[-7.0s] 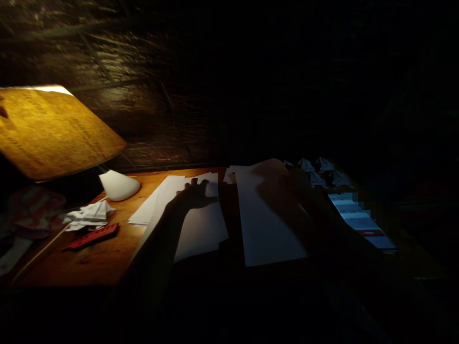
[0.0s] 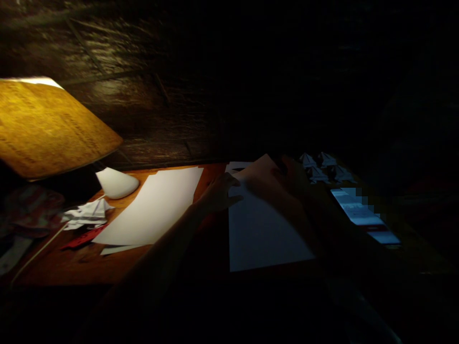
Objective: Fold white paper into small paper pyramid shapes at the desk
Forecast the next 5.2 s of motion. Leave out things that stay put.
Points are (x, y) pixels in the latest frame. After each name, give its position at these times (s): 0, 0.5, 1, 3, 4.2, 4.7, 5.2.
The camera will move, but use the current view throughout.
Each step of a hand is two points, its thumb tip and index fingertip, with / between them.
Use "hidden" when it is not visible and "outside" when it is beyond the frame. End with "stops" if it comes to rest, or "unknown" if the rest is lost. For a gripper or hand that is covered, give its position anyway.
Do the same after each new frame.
white paper sheet: (263, 216) (261, 221) (261, 220) (266, 225) stops
left hand: (240, 198)/(240, 187) (233, 196)/(235, 188) (232, 196)/(233, 190) (233, 200)/(230, 184) (229, 199)/(227, 181) (232, 199)/(229, 180) (233, 199)/(230, 180)
right hand: (271, 169)/(272, 167) (261, 177)/(257, 180) (257, 192)/(253, 181) (262, 194)/(255, 180) (260, 210)/(247, 195) (262, 205)/(250, 191) (262, 208)/(249, 191)

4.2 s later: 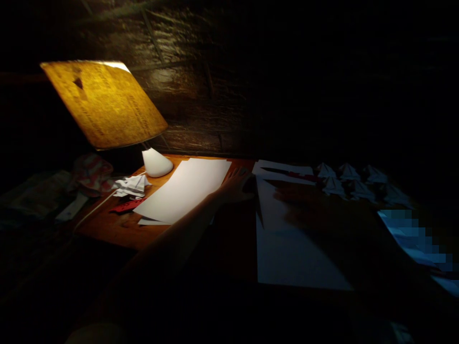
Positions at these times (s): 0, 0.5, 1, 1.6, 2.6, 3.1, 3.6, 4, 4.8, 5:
right hand: (290, 216)/(278, 197) (291, 211)/(280, 193) (291, 214)/(279, 193) (290, 219)/(276, 197) (291, 221)/(276, 197) (290, 224)/(276, 198) (291, 224)/(275, 198) (290, 225)/(275, 200) (290, 229)/(274, 201) (291, 229)/(275, 202)

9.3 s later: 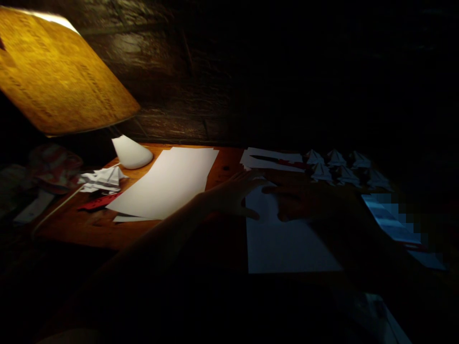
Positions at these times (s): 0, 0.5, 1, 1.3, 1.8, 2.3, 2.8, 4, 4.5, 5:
left hand: (257, 220)/(271, 183) (255, 224)/(273, 185) (255, 224)/(274, 192) (254, 223)/(274, 195) (255, 223)/(272, 193) (255, 220)/(273, 205) unknown
right hand: (281, 220)/(264, 191) (281, 220)/(264, 192) (303, 218)/(283, 183) (311, 218)/(289, 182) (319, 220)/(293, 184) (316, 221)/(294, 185) (306, 217)/(289, 183) (323, 210)/(295, 189) (318, 213)/(297, 189) unknown

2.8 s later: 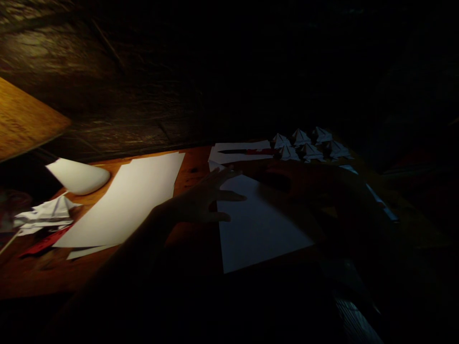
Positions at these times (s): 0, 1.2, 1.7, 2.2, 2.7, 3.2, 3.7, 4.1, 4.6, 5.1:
white paper sheet: hidden (256, 220) (257, 218) (253, 213) (251, 213) (253, 211) (251, 204) (253, 205) (251, 199) (250, 197)
right hand: (280, 203)/(260, 172) (294, 192)/(266, 177) (291, 196)/(268, 177) unknown

